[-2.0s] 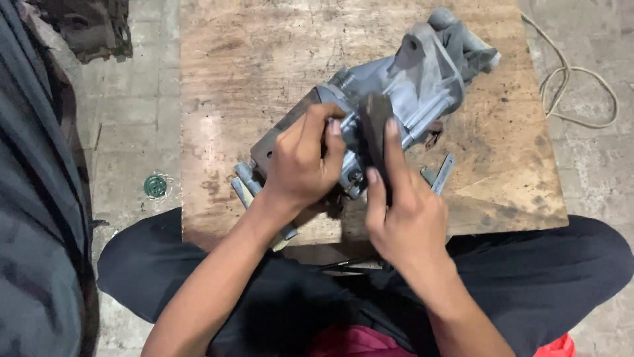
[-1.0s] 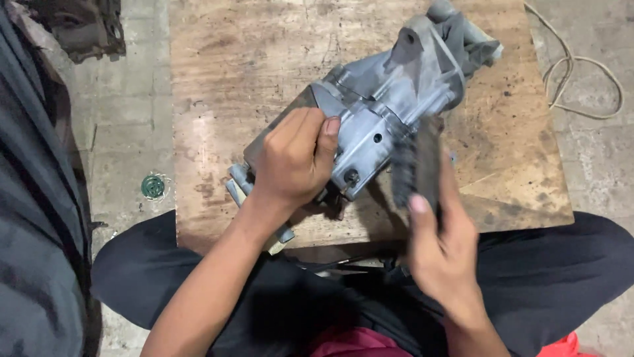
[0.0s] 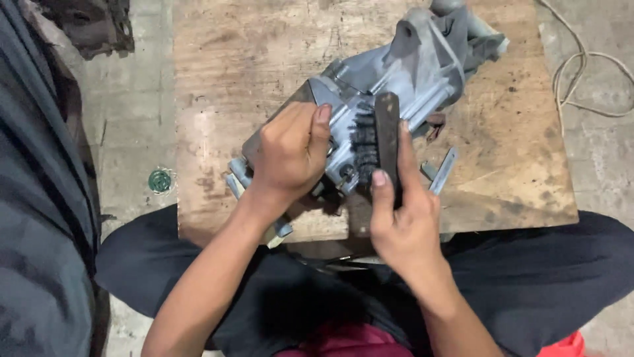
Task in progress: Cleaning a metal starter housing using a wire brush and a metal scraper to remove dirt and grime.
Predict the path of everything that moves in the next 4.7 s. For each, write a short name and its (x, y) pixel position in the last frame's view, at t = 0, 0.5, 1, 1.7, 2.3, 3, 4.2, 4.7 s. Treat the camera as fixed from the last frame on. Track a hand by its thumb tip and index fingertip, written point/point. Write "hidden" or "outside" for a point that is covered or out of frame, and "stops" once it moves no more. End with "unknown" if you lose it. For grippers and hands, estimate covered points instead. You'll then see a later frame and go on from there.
wire brush with dark wooden handle: (384, 149) (413, 218) (400, 229) (403, 235) (370, 195) (370, 202) (428, 229) (385, 231)
grey metal starter motor housing: (378, 99) (392, 101) (391, 96) (391, 96) (376, 91) (378, 99) stops
left hand: (325, 112)/(324, 124) (357, 195)/(348, 166) (382, 146)/(354, 146) (355, 109)/(355, 112) (296, 85)/(289, 72) (294, 90)/(295, 95) (301, 91)/(299, 96) (300, 92)/(303, 99)
right hand: (384, 180)/(405, 127) (413, 245)/(424, 200) (403, 255)/(409, 211) (404, 260)/(417, 219) (376, 223)/(370, 185) (376, 229)/(370, 197) (429, 254)/(454, 213) (391, 256)/(392, 219)

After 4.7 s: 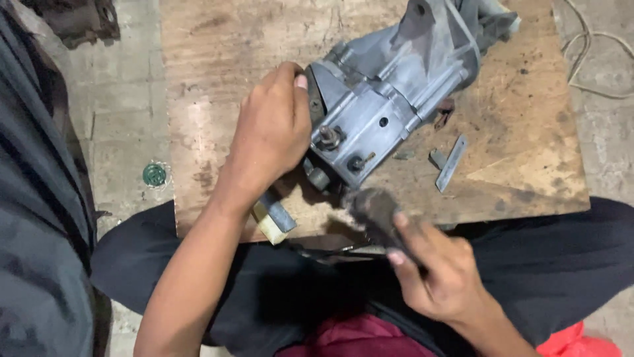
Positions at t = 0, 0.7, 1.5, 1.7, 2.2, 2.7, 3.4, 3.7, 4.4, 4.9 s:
wire brush with dark wooden handle: (388, 226) (364, 179) (422, 145) (370, 148) (438, 71) (363, 127) (449, 48) (423, 80) (471, 85) (383, 94)
grey metal starter motor housing: (382, 91) (382, 92) (385, 79) (381, 72) (371, 83) (368, 76) (371, 73) (376, 80) (380, 78) (389, 76)
left hand: (297, 81)/(300, 89) (287, 93)/(296, 73) (272, 123)/(265, 100) (291, 186)/(255, 104) (294, 183)/(252, 114) (300, 178)/(258, 113) (299, 175)/(255, 107) (300, 178)/(259, 110) (305, 176)/(262, 110) (312, 169)/(263, 102)
right hand: (395, 251)/(396, 214) (374, 209)/(383, 161) (441, 167)/(420, 117) (396, 188)/(372, 117) (450, 27)/(469, 41) (368, 77)/(400, 88) outside (448, 26)/(454, 43) (498, 20)/(502, 55) (401, 144)/(403, 56)

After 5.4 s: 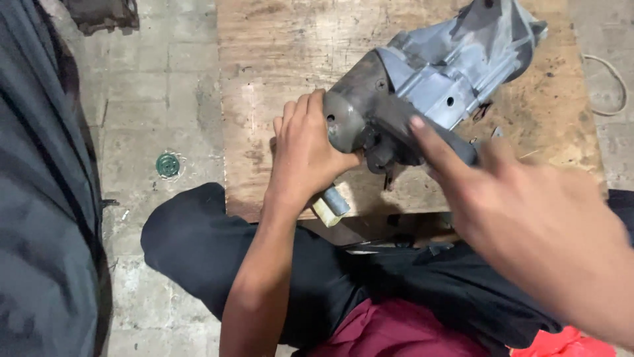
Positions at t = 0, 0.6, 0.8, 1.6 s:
wire brush with dark wooden handle: (426, 134) (407, 113) (405, 123) (380, 109)
left hand: (357, 159)/(323, 94) (359, 149)/(327, 89) (360, 157)/(323, 90) (364, 153)/(335, 100)
right hand: (462, 184)/(428, 105) (424, 133)/(386, 71) (450, 161)/(395, 96) (416, 133)/(379, 74)

